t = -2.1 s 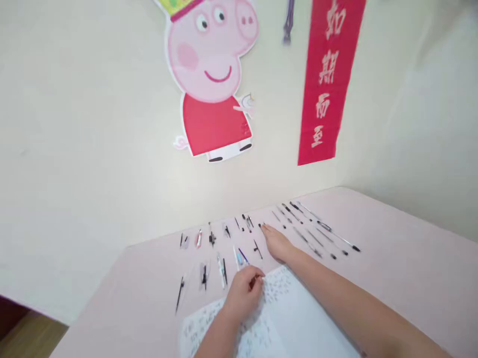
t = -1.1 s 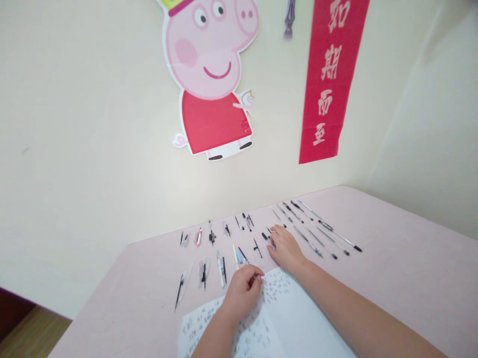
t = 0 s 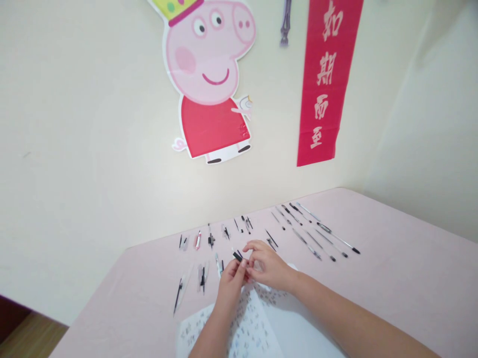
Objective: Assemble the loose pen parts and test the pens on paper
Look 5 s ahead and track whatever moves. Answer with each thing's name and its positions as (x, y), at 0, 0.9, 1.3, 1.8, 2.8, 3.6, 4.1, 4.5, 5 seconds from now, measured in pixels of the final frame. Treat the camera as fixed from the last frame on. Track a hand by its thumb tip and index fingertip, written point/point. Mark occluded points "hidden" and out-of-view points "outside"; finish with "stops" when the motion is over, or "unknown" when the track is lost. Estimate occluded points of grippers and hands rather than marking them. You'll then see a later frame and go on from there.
black ink refill: (272, 239) (272, 238) (273, 239) (269, 224) (265, 232) (259, 248) hidden hidden hidden
right hand: (251, 269)/(251, 271) (281, 244)/(276, 243) (285, 244)/(280, 242) (268, 236)/(268, 235) (257, 242)/(259, 240) (250, 253)/(245, 252) (271, 232)/(268, 236) (272, 241)/(264, 237) (267, 247)/(262, 247)

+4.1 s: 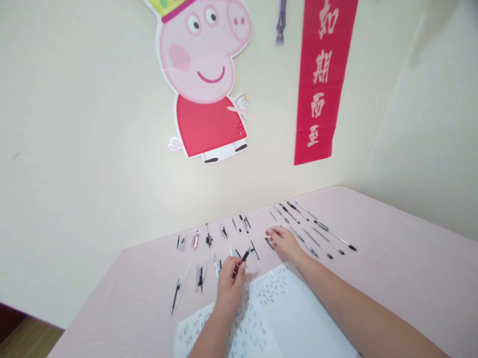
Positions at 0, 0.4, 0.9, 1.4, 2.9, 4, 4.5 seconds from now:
small pen tip cone: hidden hidden (263, 244) (261, 242) (253, 249) stops
right hand: (269, 231)/(265, 234) (270, 240)/(262, 236) (264, 246)/(260, 246) (262, 244)/(259, 244) (256, 251)/(253, 248) (255, 253)/(254, 254) (254, 253)/(256, 256)

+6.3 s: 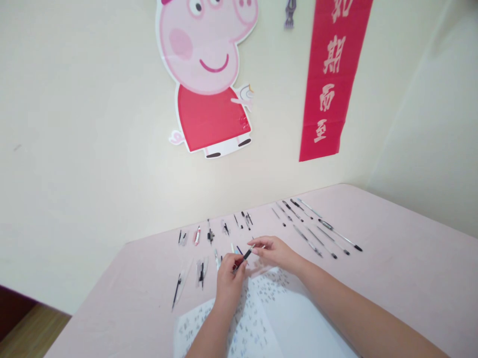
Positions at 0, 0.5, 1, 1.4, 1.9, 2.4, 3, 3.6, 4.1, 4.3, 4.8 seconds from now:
clear pen barrel with black grip: (243, 261) (243, 261) (243, 262) (244, 261) (248, 258) (247, 258) (251, 261) (273, 239) (294, 271) (295, 276) (293, 281)
small pen tip cone: (252, 249) (253, 250) (253, 250) (254, 249) (257, 243) (256, 241) (258, 247) (260, 252) (277, 287) (279, 290) (279, 295)
left hand: (245, 262)/(245, 261) (245, 263)/(246, 263) (246, 263)/(247, 263) (247, 263)/(247, 263) (249, 264)/(253, 265) (250, 263)/(252, 266) (252, 266)/(254, 275) (246, 263)/(255, 270) (248, 264)/(255, 272) (250, 266)/(257, 274) (259, 275)/(266, 286)
right hand: (251, 251)/(248, 248) (252, 252)/(248, 249) (252, 253)/(248, 253) (252, 250)/(247, 250) (255, 242)/(250, 243) (255, 241)/(250, 236) (258, 254)/(245, 247) (261, 249)/(257, 252) (276, 291)/(276, 290) (281, 296)/(278, 293) (283, 299)/(278, 300)

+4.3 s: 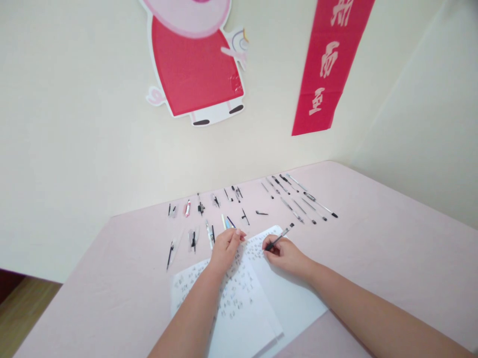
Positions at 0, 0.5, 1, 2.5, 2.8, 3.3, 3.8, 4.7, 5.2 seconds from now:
clear pen barrel with black grip: (279, 238) (278, 242) (277, 242) (284, 239) (284, 243) (287, 235) (274, 219) (267, 221) (265, 222)
small pen tip cone: (265, 250) (264, 253) (263, 252) (265, 245) (264, 237) (273, 225) (274, 203) (270, 201) (268, 201)
left hand: (239, 231)/(246, 238) (247, 238)/(254, 247) (248, 238)/(255, 249) (249, 239)/(255, 249) (249, 238)/(255, 249) (248, 238)/(254, 248) (248, 238)/(253, 249) (248, 238)/(253, 249) (250, 238)/(253, 241)
right hand: (266, 254)/(264, 252) (268, 256)/(264, 257) (268, 256)/(263, 257) (269, 248)/(263, 249) (265, 240)/(259, 239) (269, 227)/(264, 226) (265, 215)/(263, 210) (265, 222)/(257, 210) (264, 223)/(255, 212)

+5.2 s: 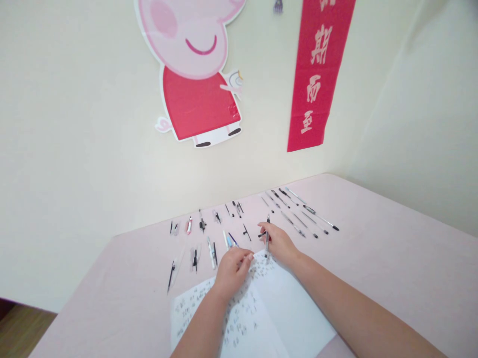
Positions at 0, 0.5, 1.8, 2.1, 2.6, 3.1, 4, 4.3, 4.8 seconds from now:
clear pen barrel with black grip: (267, 238) (257, 254) (272, 233) (268, 235) (264, 237) (262, 238) (261, 237) (251, 232) (250, 237)
clear pen cap with black clip: (262, 234) (248, 246) (242, 240) (244, 242) (245, 245) (245, 245) (245, 244) (236, 238) (231, 238)
small pen tip cone: (268, 216) (254, 226) (251, 239) hidden hidden hidden hidden hidden hidden
left hand: (251, 255)/(255, 258) (248, 252)/(247, 242) (239, 244)/(240, 242) (243, 246)/(242, 243) (244, 249)/(244, 247) (244, 249)/(244, 247) (244, 248)/(244, 246) (234, 241)/(234, 241) (228, 238)/(228, 239)
right hand: (265, 238)/(256, 227) (252, 251)/(241, 242) (259, 232)/(258, 236) (257, 233)/(256, 239) (255, 236)/(258, 243) (255, 236)/(258, 243) (254, 236)/(256, 243) (262, 226)/(264, 228) (265, 239)/(259, 238)

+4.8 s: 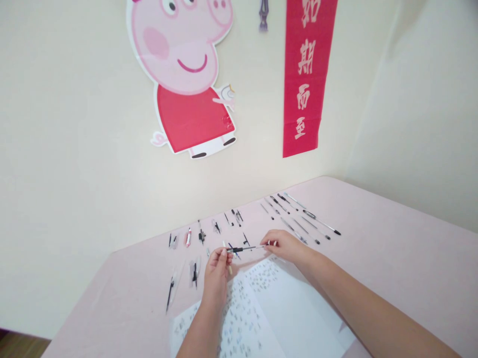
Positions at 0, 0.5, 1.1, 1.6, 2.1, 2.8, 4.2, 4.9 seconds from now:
clear pen barrel with black grip: (249, 248) (248, 252) (281, 235) (283, 233) (280, 228) (286, 236) stops
clear pen cap with black clip: (231, 250) (231, 250) (270, 224) (274, 222) stops
left hand: (227, 250)/(228, 251) (228, 250)/(229, 249) (239, 256)/(240, 253) (246, 264)/(250, 268) (247, 266)/(251, 270) (249, 268)/(253, 272) (239, 258)/(242, 260) (237, 256)/(240, 256)
right hand: (266, 248)/(260, 248) (261, 256)/(257, 257) (290, 243)/(284, 242) (293, 243)/(287, 242) (285, 242)/(282, 240) (265, 252)/(261, 252) (247, 258)/(251, 255) (246, 257)/(248, 258)

